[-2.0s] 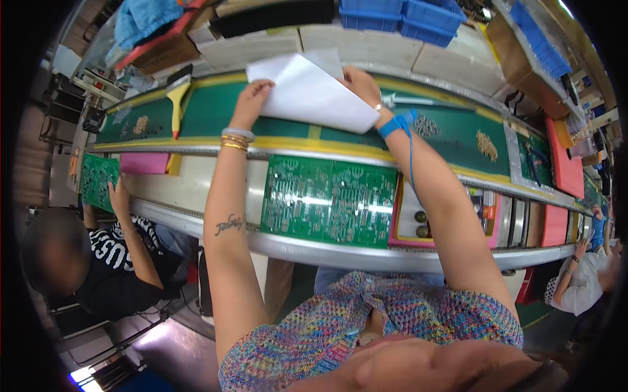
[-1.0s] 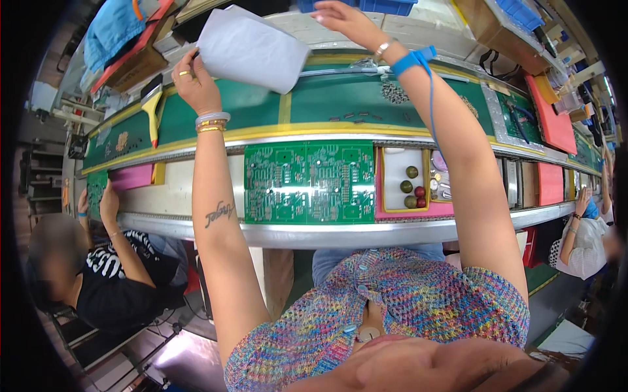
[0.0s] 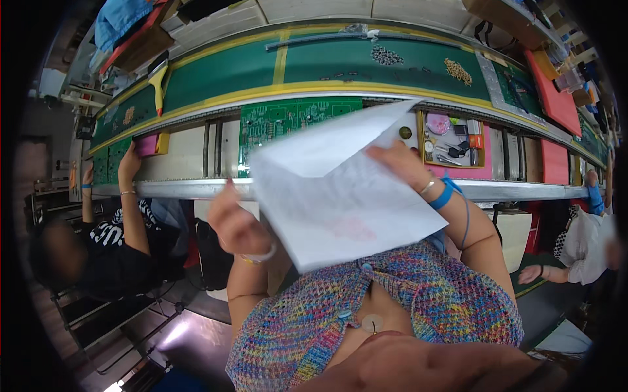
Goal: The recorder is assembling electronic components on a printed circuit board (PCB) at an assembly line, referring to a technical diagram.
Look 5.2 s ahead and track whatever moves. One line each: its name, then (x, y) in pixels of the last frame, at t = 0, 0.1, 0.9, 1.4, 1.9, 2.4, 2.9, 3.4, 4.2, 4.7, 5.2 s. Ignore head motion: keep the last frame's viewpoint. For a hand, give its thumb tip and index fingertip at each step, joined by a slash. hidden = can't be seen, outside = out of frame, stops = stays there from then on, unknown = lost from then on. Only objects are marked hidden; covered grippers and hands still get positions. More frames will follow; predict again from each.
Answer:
white paper technical diagram: (343, 191) (379, 127) (403, 172) (400, 188) (405, 186) (402, 186) (399, 178) (396, 179) (393, 178) (417, 180) (426, 186)
black IC chip: hidden hidden (282, 160) (332, 171) (317, 163) (313, 175) hidden hidden (317, 173) (334, 124) (347, 129)
left hand: (245, 197)/(244, 194) (228, 162)/(229, 154) (283, 168)/(283, 155) (339, 193)/(345, 175) (316, 176)/(322, 161) (309, 184)/(310, 175) (303, 190)/(304, 186) (303, 190)/(309, 189) (301, 181)/(308, 172) (321, 126)/(331, 123) (330, 129)/(343, 129)
right hand: (370, 145)/(364, 140) (410, 136)/(405, 132) (450, 191)/(446, 179) (444, 195)/(448, 191) (448, 199)/(452, 193) (449, 197)/(453, 191) (448, 185)/(452, 182) (447, 185)/(451, 185) (446, 183)/(448, 184) (463, 196)/(464, 195) (472, 205)/(472, 204)

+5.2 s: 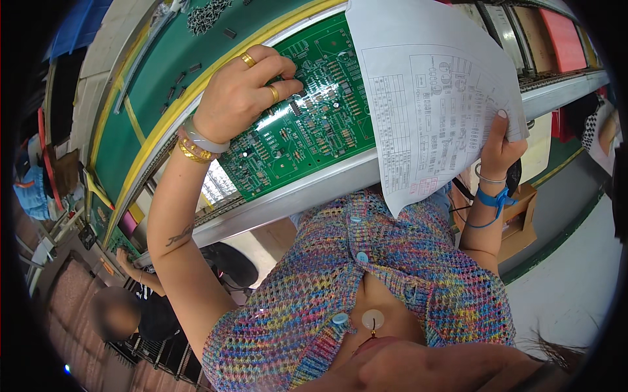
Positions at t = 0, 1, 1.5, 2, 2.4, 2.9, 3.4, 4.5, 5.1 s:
white paper technical diagram: (434, 98) (434, 101) (432, 97) (434, 95) (435, 92) (441, 80) (455, 72) (474, 75) (481, 81)
black IC chip: (298, 95) (301, 101) (303, 96) (347, 71) stops
black IC chip: (230, 32) (230, 32) (230, 32) (236, 33) (225, 85) (215, 124) (210, 155) (240, 128) (249, 125)
left hand: (280, 94)/(297, 85) (281, 99)/(304, 86) (268, 101)/(301, 89) (229, 39)/(238, 21) (205, 87)/(232, 60) (198, 132)/(211, 109) (197, 165)/(210, 145) (235, 131)/(239, 126) (234, 133)/(247, 124)
right hand: (499, 110)/(498, 107) (501, 112)/(500, 109) (500, 114)/(500, 111) (498, 110)/(497, 108) (497, 106)/(496, 102) (501, 95)/(498, 89) (506, 88)/(507, 80) (518, 94)/(520, 85) (522, 99)/(526, 91)

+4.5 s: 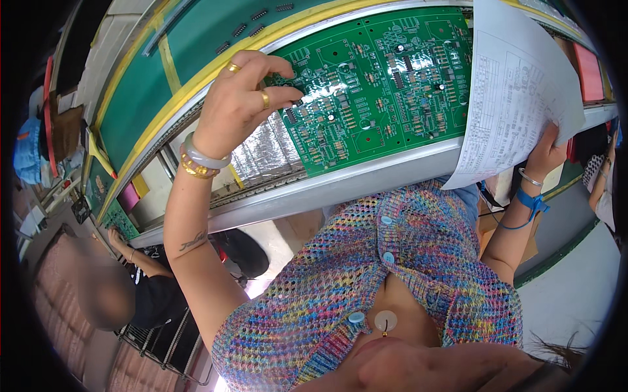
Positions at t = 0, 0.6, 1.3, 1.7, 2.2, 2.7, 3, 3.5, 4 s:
white paper technical diagram: (518, 96) (523, 103) (527, 108) (524, 97) (510, 102) (451, 176) (350, 194) (312, 200) (332, 125)
black IC chip: (297, 98) (313, 96) (322, 97) (296, 100) stops
left hand: (287, 101)/(295, 95) (287, 103)/(306, 95) (282, 104)/(310, 89) (273, 125)/(301, 104) (390, 202)/(393, 159) (391, 201)/(348, 145) (314, 199)/(307, 189) (282, 207)/(274, 196) (292, 148)/(273, 136)
right hand: (555, 123)/(557, 115) (556, 128)/(559, 121) (559, 132)/(561, 125) (559, 130)/(561, 120) (551, 122)/(548, 112) (496, 125)/(498, 117) (395, 166)/(395, 153) (382, 175)/(388, 164) (416, 146)/(422, 149)

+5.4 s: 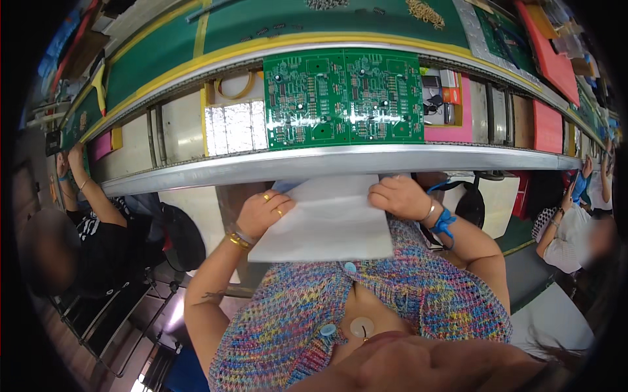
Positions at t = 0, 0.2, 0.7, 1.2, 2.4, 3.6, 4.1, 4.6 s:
white paper technical diagram: (326, 220) (328, 209) (312, 162) (321, 164) (319, 170) stops
small black transistor: hidden hidden hidden hidden (339, 93) (343, 96) (328, 97) (285, 111)
left hand: (282, 211)/(293, 204) (264, 213)/(273, 202) (331, 21)/(333, 14) (334, 26)/(340, 20) (331, 97)/(332, 66) (337, 103)/(338, 74) (320, 106)/(326, 91) (281, 113)/(282, 105)
right hand: (382, 201)/(376, 199) (391, 202)/(385, 188) (381, 156)/(375, 149) (372, 144)/(366, 139) (344, 103)/(345, 86) (341, 107)/(348, 94) (346, 84)/(344, 76) (354, 37)/(343, 33)

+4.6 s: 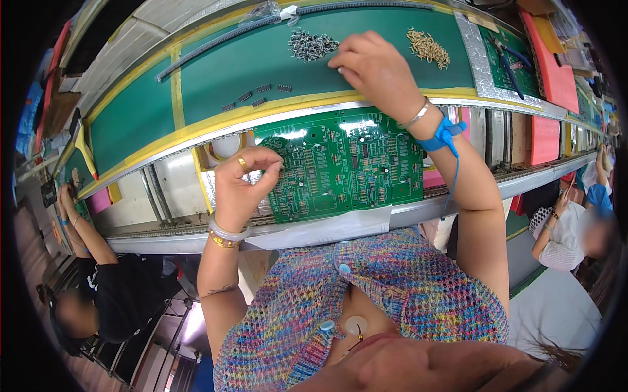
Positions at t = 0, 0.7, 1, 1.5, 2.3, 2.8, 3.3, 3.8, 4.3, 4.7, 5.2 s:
small black transistor: (283, 164) (281, 157) (273, 158) (263, 152) (266, 147) (270, 145) (266, 143) (270, 149) stops
small black transistor: hidden (334, 76) (344, 90) (362, 115) (370, 123) (369, 123) (370, 126) (367, 131) (364, 132) (358, 134) (359, 137)
left hand: (278, 166)/(279, 158) (272, 164)/(276, 156) (267, 166)/(268, 157) (258, 159)/(259, 151) (260, 154)/(259, 147) (260, 151)/(265, 145) (253, 160)/(265, 144) stops
right hand: (348, 66)/(336, 62) (346, 77)/(341, 71) (358, 93)/(352, 86) (371, 120)/(368, 111) (376, 125)/(374, 118) (376, 125)/(375, 118) (379, 130)/(378, 122) (375, 132)/(373, 127) (374, 134)/(371, 128) (372, 135)/(365, 131) (373, 137)/(365, 133)

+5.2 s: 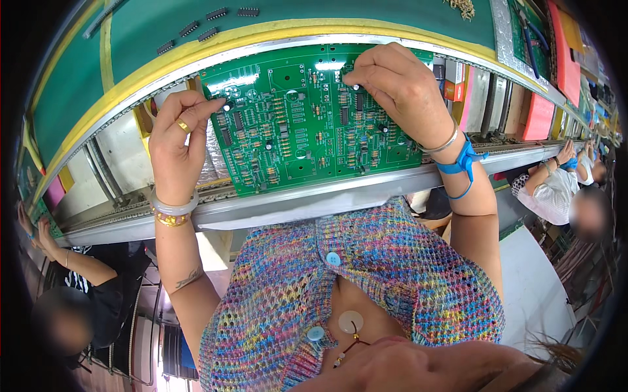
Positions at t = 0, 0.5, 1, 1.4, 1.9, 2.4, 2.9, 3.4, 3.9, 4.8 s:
small black transistor: hidden hidden hidden (320, 24) (349, 34) (350, 69) (348, 71) (340, 75) hidden hidden
small black transistor: hidden hidden hidden hidden hidden (278, 8) (222, 73) (228, 74) (225, 84) (217, 96)
right hand: (364, 84)/(355, 78) (397, 41)/(386, 28) (336, 10)/outside (343, 31)/(333, 21) (366, 44)/(362, 36) (360, 72)/(358, 64) (360, 76)/(359, 69) (361, 81)/(351, 74) outside (345, 33)/(346, 24)

